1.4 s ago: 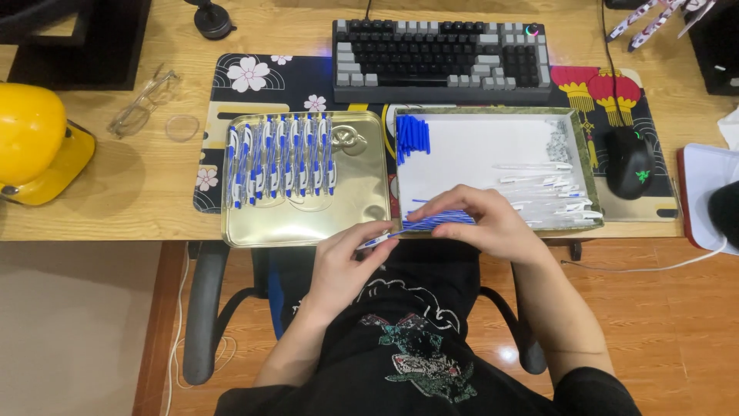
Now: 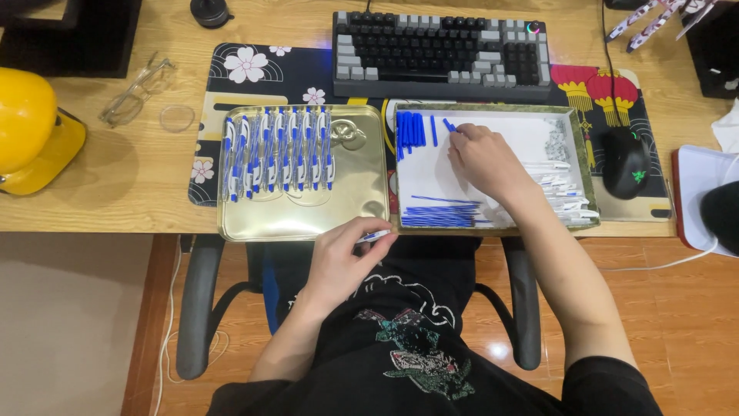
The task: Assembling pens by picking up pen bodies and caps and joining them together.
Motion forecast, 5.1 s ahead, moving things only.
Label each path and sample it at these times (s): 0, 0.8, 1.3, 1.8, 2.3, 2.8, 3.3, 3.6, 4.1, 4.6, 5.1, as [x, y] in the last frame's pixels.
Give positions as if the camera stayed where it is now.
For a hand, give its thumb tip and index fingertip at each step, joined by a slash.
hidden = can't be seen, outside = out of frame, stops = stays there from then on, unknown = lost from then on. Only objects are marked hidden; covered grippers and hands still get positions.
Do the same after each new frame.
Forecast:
clear pen body with white clip: [369, 238] [370, 238] [368, 237] [373, 242] [374, 240] [375, 243] [374, 241] [375, 241] [379, 241] [387, 247] [391, 248]
blue tube-shaped pen cap: hidden hidden [462, 148] [414, 232] [417, 233] [432, 237] [418, 234] [419, 235] [412, 238] [412, 244] [414, 247]
blue tube-shaped pen cap: [451, 127] [447, 147] stops
left hand: [392, 237]/[390, 228] [393, 237]/[391, 229] [389, 235]/[392, 227] [397, 240]/[399, 233] [398, 240]/[400, 228] [406, 244]/[410, 235] [402, 240]/[406, 229] [402, 240]/[404, 230] [403, 243]/[404, 228] [413, 249]/[413, 236] [411, 252]/[417, 236]
right hand: [454, 149]/[454, 140] [464, 150]/[462, 146] [465, 160]/[458, 137] [427, 232]/[421, 225] [419, 240]/[412, 229] [412, 248]/[408, 239] [414, 243]/[408, 236] [414, 242]/[406, 235] [422, 238]/[415, 236] [414, 246]/[410, 235] [444, 225]/[435, 225]

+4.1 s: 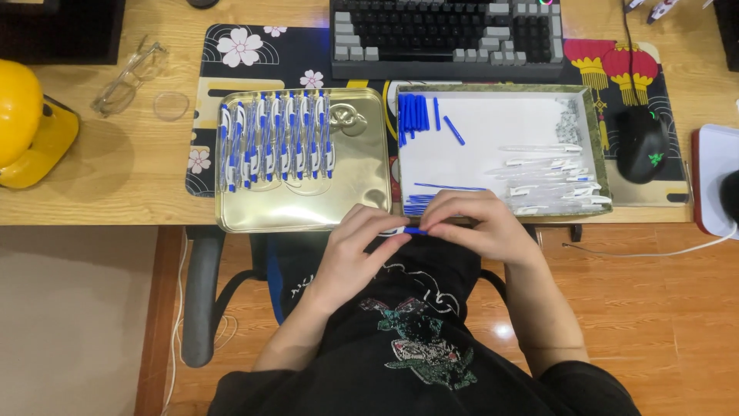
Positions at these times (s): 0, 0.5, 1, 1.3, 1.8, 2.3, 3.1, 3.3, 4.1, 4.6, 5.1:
clear pen body with white clip: [381, 233] [390, 240] [394, 241] [399, 240] [394, 236] [406, 237] [416, 233] [420, 237] [370, 141] [365, 134] [359, 132]
blue tube-shaped pen cap: [416, 231] [416, 236] [418, 240] [426, 238] [424, 234] [434, 235] [442, 229] [424, 201] [376, 126] [373, 121] [371, 117]
left hand: [407, 235]/[408, 220] [418, 241]/[418, 228] [415, 245]/[422, 228] [417, 244]/[423, 227] [417, 244]/[414, 224] [415, 240]/[423, 227] [419, 239]/[425, 222] [424, 243]/[431, 227] [371, 159]/[374, 142] [356, 155]/[355, 133] [348, 149]/[351, 142]
right hand: [427, 230]/[419, 229] [418, 238]/[414, 226] [450, 216]/[441, 216] [453, 211]/[440, 215] [448, 218]/[433, 212] [455, 222]/[437, 212] [429, 267]/[426, 205] [408, 285]/[406, 203] [514, 187]/[512, 166] [499, 188]/[489, 178] [495, 187]/[485, 177]

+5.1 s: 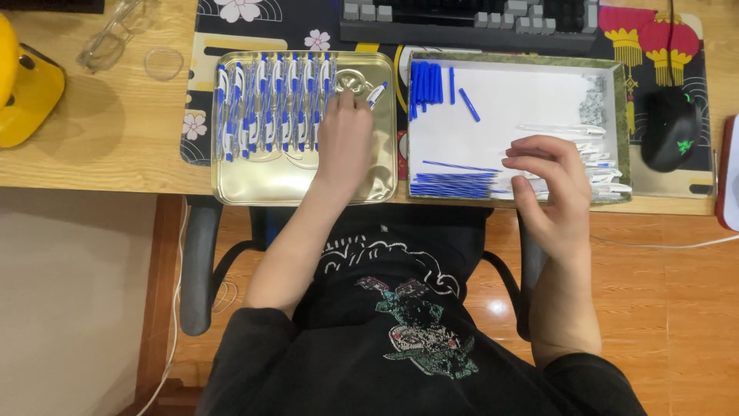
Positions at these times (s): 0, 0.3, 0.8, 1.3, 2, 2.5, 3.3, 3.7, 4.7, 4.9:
clear pen body with white clip: [369, 102] [354, 91] [341, 83] [340, 79] [340, 101] stops
clear pen body with white clip: hidden hidden hidden hidden [554, 121] [554, 139] [425, 182] [394, 194] [379, 199] [381, 199]
blue tube-shaped pen cap: [383, 86] [363, 75] [343, 59] stops
left hand: [357, 120]/[360, 112] [346, 109]/[351, 102] [343, 98]/[341, 99] [362, 97]/[342, 93] [375, 146]/[365, 125] [364, 172]/[363, 158] [396, 188]/[409, 197] [375, 178]/[385, 169] [382, 186]/[390, 183] [382, 187]/[388, 186]
right hand: [517, 171]/[506, 160] [526, 168]/[515, 156] [530, 149]/[524, 135] [526, 158]/[525, 154] [533, 131]/[537, 120] [537, 136]/[533, 138] [483, 200]/[479, 188] [475, 196]/[464, 171] [601, 100]/[593, 95] [605, 97]/[595, 90]

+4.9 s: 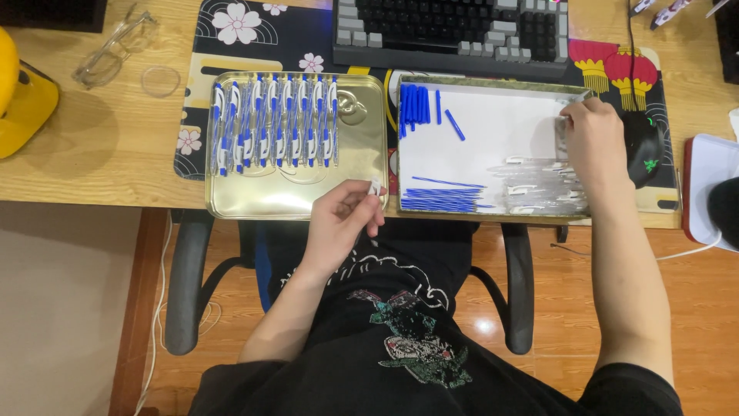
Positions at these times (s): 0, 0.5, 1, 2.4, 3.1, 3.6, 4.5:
clear pen body with white clip: [374, 210] [381, 204] [399, 222] [387, 208] [388, 212] [385, 213] [377, 211]
left hand: [376, 199]/[380, 199] [391, 211]/[397, 197] [415, 230]/[420, 211] [402, 212]/[406, 199] [403, 217]/[406, 204] [402, 219]/[405, 207] [396, 209]/[404, 198]
right hand: [577, 119]/[567, 113] [567, 111]/[555, 102] [434, 213]/[425, 208] [526, 124]/[526, 131] [556, 123]/[547, 125] [438, 188]/[438, 182] [439, 181]/[427, 148]

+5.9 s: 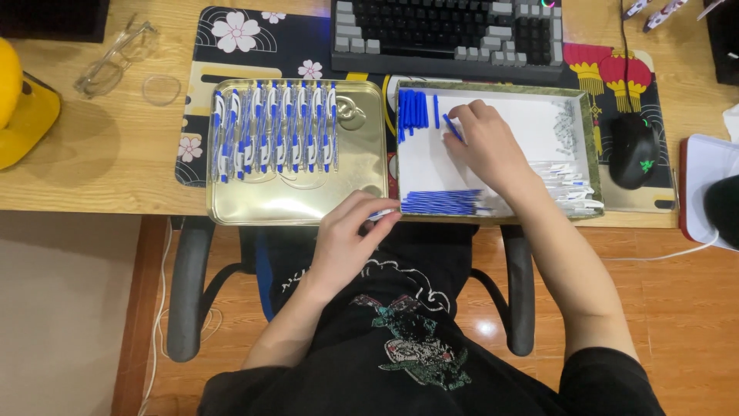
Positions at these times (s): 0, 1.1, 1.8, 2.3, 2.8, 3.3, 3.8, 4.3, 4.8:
clear pen body with white clip: [376, 216] [377, 217] [380, 220] [373, 231] [409, 258] [389, 238] [396, 240] [408, 251] [408, 257]
blue tube-shaped pen cap: [453, 128] [417, 207] [417, 211] [414, 221] [451, 260] [413, 236] [418, 238] [428, 249] [420, 248]
left hand: [400, 216]/[402, 204] [396, 215]/[400, 201] [401, 216]/[403, 206] [400, 232]/[402, 220] [440, 264]/[444, 259] [404, 241]/[404, 238] [414, 241]/[416, 237] [436, 254]/[409, 261] [430, 253]/[401, 272]
right hand: [451, 135]/[452, 114] [421, 209]/[409, 206] [413, 219]/[406, 214] [529, 144]/[527, 129] [621, 136]/[654, 114] [624, 140]/[647, 122] stops

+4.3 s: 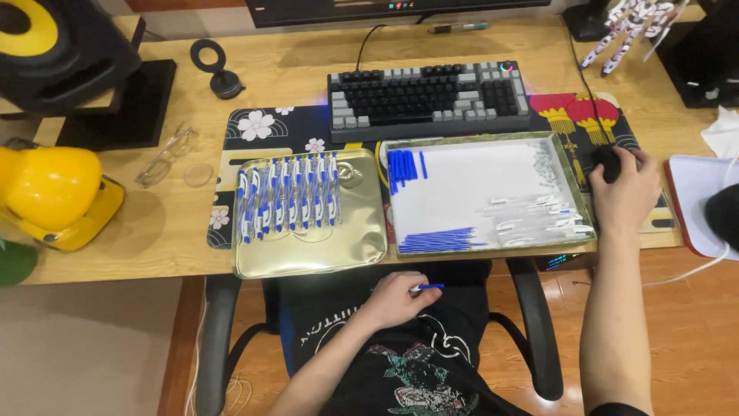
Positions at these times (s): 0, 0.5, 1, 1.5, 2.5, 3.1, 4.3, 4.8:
clear pen body with white clip: [413, 290] [411, 294] [408, 298] [370, 285] [368, 291] [354, 260] [341, 172] [339, 171]
blue tube-shaped pen cap: [432, 287] [421, 284] [407, 282] [346, 245] [342, 253] [340, 220] [338, 164] [336, 162]
black computer mouse: [607, 169] [607, 168] [607, 167] [606, 168] [606, 168] [604, 168] [589, 180] [588, 180]
left hand: [439, 291]/[416, 300] [424, 283]/[404, 307] [411, 269]/[409, 298] [334, 241]/[356, 267] [345, 244]/[346, 270] [343, 229]/[362, 219] [355, 209]/[350, 200] [359, 196]/[348, 181]
right hand: [601, 168]/[616, 150] [601, 168]/[616, 151] [601, 167]/[617, 150] [600, 167]/[615, 150] [601, 168]/[615, 149] [599, 169]/[611, 150] [583, 181]/[595, 161] [584, 181]/[593, 161]

